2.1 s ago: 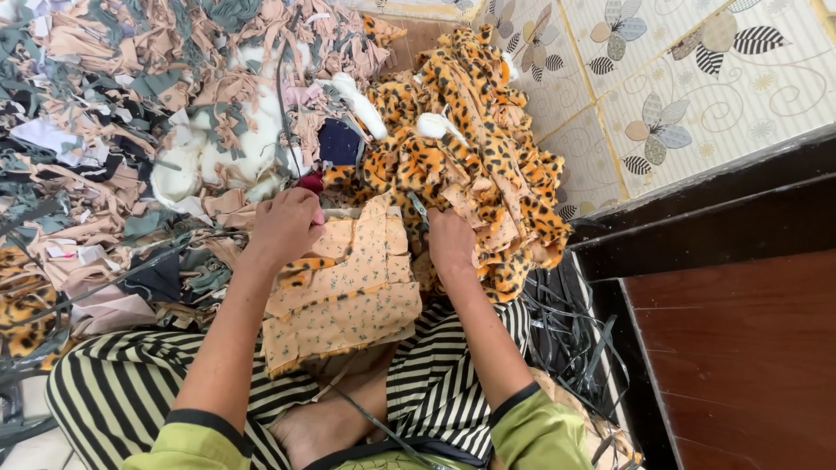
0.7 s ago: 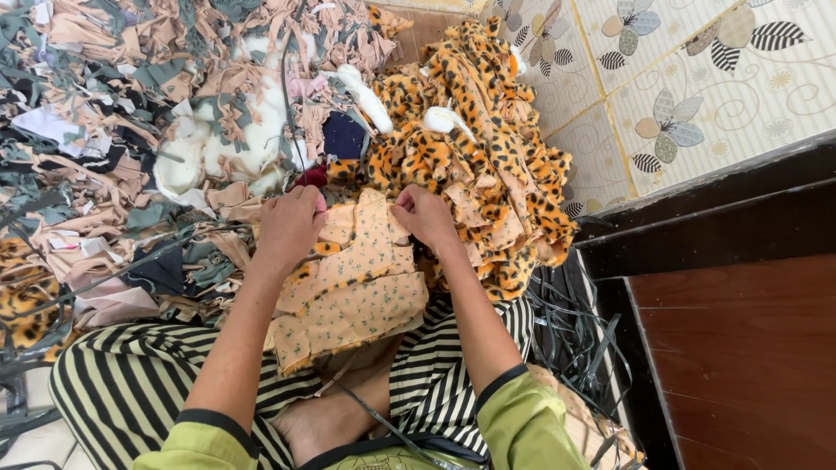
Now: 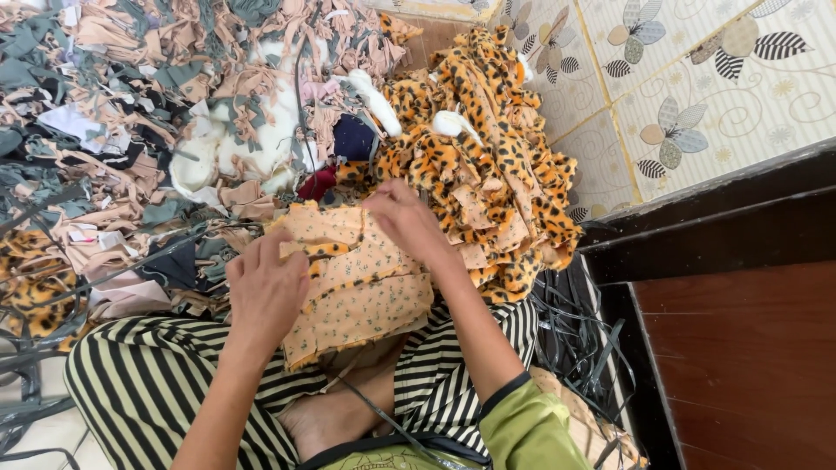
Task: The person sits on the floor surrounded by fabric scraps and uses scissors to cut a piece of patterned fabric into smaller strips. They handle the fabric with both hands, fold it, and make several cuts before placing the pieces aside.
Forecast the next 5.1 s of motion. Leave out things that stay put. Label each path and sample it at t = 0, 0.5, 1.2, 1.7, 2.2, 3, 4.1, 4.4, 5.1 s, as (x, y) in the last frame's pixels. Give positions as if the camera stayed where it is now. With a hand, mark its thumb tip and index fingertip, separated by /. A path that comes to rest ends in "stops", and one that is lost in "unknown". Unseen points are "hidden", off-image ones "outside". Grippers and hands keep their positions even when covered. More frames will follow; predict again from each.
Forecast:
peach patterned fabric piece: (340, 232) (353, 228) (360, 230) (360, 233) (322, 228) stops
white fleece piece: (225, 146) (225, 146) (225, 146) (225, 146) (225, 146) (225, 146) (222, 158) (198, 151) (197, 150)
bunch of pink fabric scraps: hidden hidden hidden hidden hidden (168, 122) (168, 122) (186, 140) (213, 133)
left hand: (303, 275)/(294, 270) (299, 242)/(303, 246) (345, 262)/(340, 235) (346, 262)/(337, 234) (349, 256)/(343, 217) (334, 242)/(325, 213) (188, 235)/(166, 181) (261, 271)/(238, 265) (279, 181)/(229, 159)
right hand: (375, 215)/(360, 210) (303, 269)/(304, 265) (379, 214)/(384, 194) (388, 211)/(386, 195) (351, 241)/(361, 206) (343, 237)/(354, 205) (215, 211)/(194, 192) (234, 171)/(218, 142) (249, 146)/(226, 101)

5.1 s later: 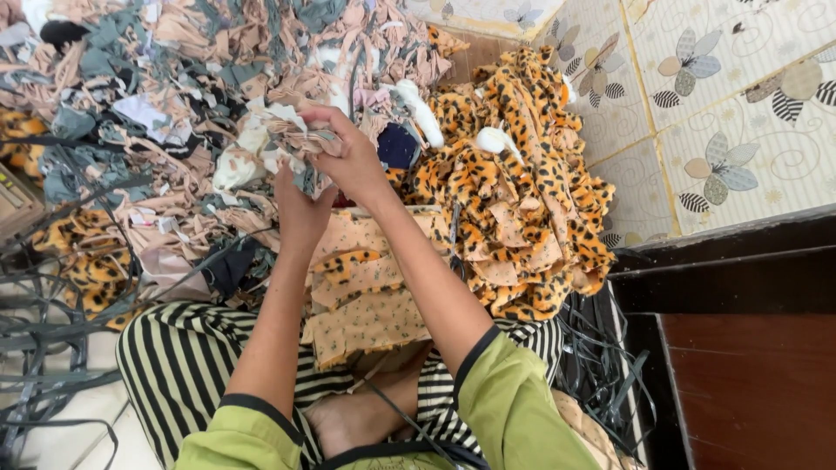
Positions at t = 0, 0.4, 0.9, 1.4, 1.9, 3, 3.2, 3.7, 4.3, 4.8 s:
white fleece piece: (261, 150) (300, 144) (274, 135) (259, 148) stops
bunch of pink fabric scraps: (298, 141) (343, 62) (366, 113) (397, 251) (387, 285) (312, 308) stops
bunch of grey-green and pink scraps: hidden hidden hidden (248, 255) (248, 255) (248, 255) (227, 241) (211, 241) (199, 157) (292, 176)
left hand: (331, 185)/(286, 160) (291, 140)/(293, 125) (248, 112)/(223, 106) (344, 205)/(409, 213) (376, 283)/(368, 251) (235, 302)/(233, 299) (237, 284)/(212, 252) (216, 262)/(203, 246) (140, 169)/(123, 128) (299, 208)/(288, 176)
right hand: (312, 151)/(298, 107) (338, 104)/(345, 61) (372, 124)/(368, 100) (416, 243)/(401, 216) (397, 270)/(401, 241) (264, 228)/(247, 211) (245, 262)/(218, 234) (230, 253)/(210, 229) (243, 166)/(213, 109) (313, 184)/(290, 143)

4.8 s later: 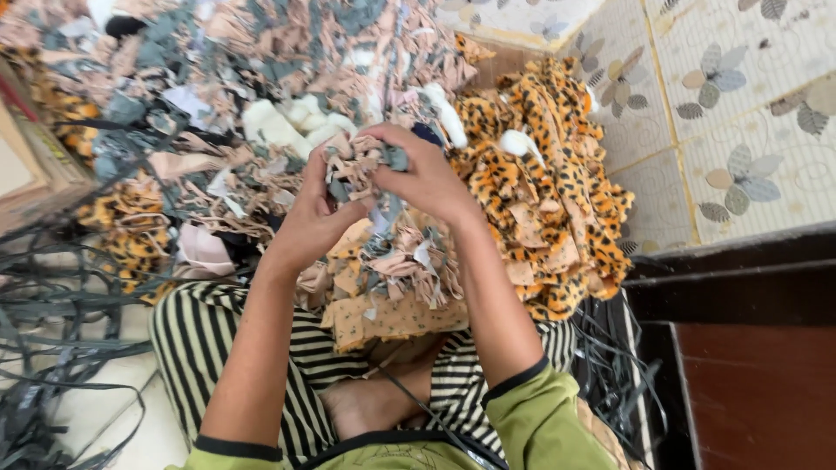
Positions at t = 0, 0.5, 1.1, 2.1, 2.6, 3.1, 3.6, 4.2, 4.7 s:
bunch of grey-green and pink scraps: (358, 167) (432, 260) (417, 263) (433, 254) (423, 266) (415, 264) (426, 274) (419, 269) (419, 269)
left hand: (362, 196)/(354, 167) (415, 261)/(394, 230) (395, 248)/(394, 234) (412, 227)/(405, 208) (397, 260)/(390, 255) (361, 258)/(375, 273) (404, 281)/(403, 281) (420, 256)/(417, 221) (422, 247)/(419, 220)
right hand: (373, 176)/(354, 137) (451, 265)/(450, 226) (433, 298)/(427, 280) (459, 231)/(453, 221) (442, 291)/(439, 263) (414, 288)/(415, 296) (470, 279)/(469, 273) (427, 255)/(430, 223) (426, 248)/(426, 222)

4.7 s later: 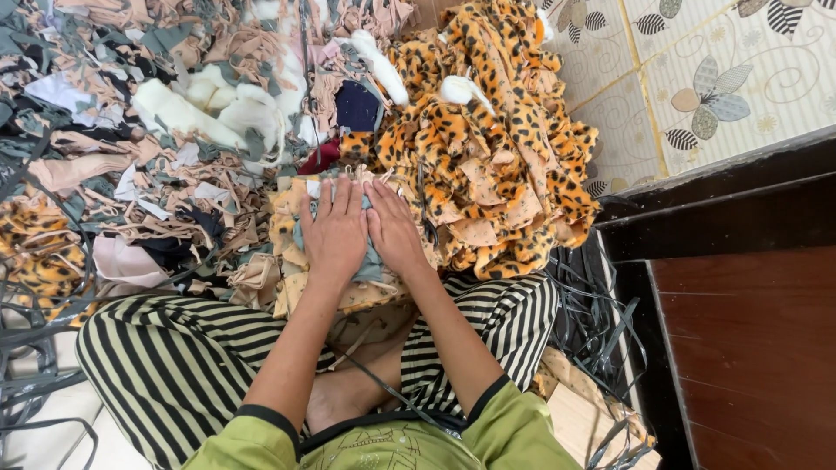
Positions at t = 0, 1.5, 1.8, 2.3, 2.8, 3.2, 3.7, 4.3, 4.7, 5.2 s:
left hand: (364, 210)/(356, 181) (342, 255)/(324, 237) (351, 236)/(337, 205) (298, 237)/(293, 228) (314, 243)/(293, 238) (391, 231)/(374, 190) (405, 249)/(397, 203) (406, 249)/(388, 195) stops
right hand: (368, 211)/(365, 183) (375, 233)/(377, 216) (366, 230)/(365, 213) (406, 234)/(412, 225) (403, 237)/(417, 217) (403, 230)/(400, 224) (419, 190)/(422, 182) (387, 188)/(388, 181) (382, 182)/(381, 171) (418, 165)/(407, 163)

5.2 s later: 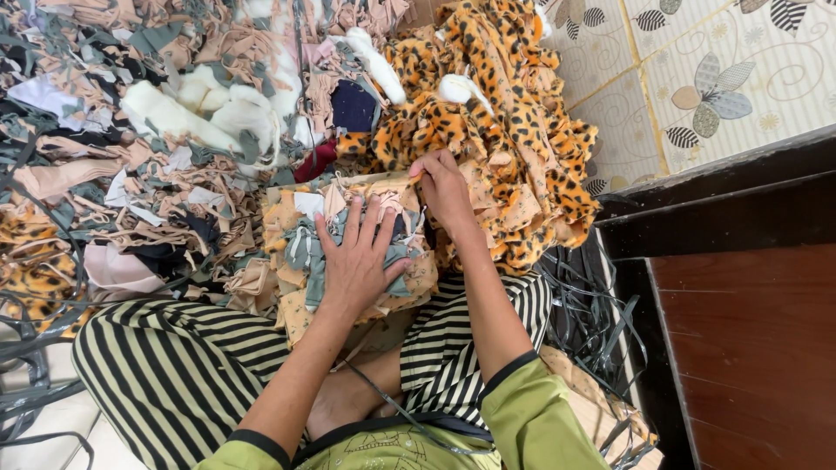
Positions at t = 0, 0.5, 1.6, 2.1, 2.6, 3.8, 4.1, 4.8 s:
dark-handled scissors: hidden hidden hidden hidden hidden (466, 198) (476, 210) (489, 257)
leopard-print fleece strip: hidden hidden hidden hidden (500, 246) (489, 231) (495, 236) (488, 240)
left hand: (412, 260)/(392, 210) (412, 257)/(392, 209) (414, 258)/(393, 208) (373, 233)/(353, 196) (386, 247)/(357, 204) (470, 251)/(469, 228) (469, 243)/(462, 229) (486, 241)/(483, 248)
right hand: (423, 174)/(412, 172) (389, 180)/(393, 163) (371, 161)/(386, 136) (365, 208)/(370, 175) (430, 206)/(420, 198) (498, 208)/(499, 213) (510, 227)/(508, 222) (485, 287)/(493, 250)

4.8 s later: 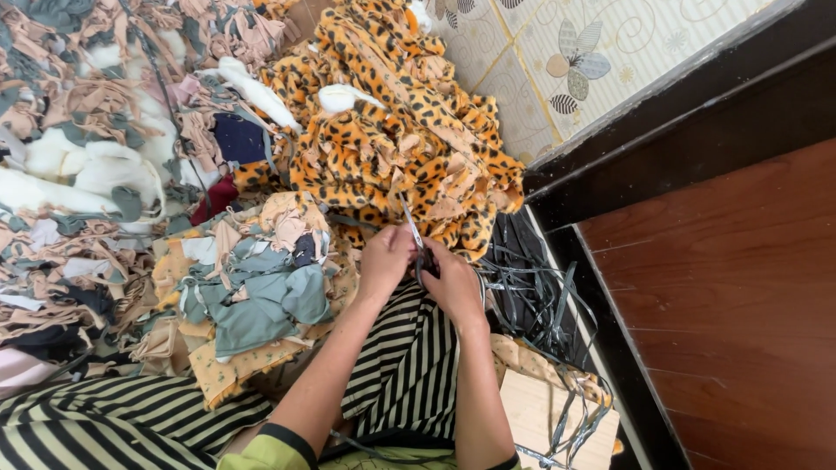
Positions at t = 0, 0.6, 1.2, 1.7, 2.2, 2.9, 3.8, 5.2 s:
dark-handled scissors: (419, 245) (451, 239) (421, 193) (432, 194) (472, 216) (442, 262) (454, 259) (410, 245)
leopard-print fleece strip: (411, 228) (419, 241) (399, 230) (401, 229) (387, 191) (405, 226) (402, 237) (389, 270)
left hand: (413, 230)/(415, 238) (401, 255)/(399, 251) (416, 264)/(420, 261) (392, 212)/(365, 218) (414, 198)/(408, 175) (380, 184)/(372, 185) (389, 197)/(372, 172) (405, 255)/(408, 215)
right hand: (421, 275)/(423, 238) (438, 265)/(446, 242) (408, 217)/(426, 191) (410, 212)/(429, 191) (444, 227)/(466, 211) (431, 297)/(442, 265) (441, 295)/(442, 264) (418, 273)/(402, 259)

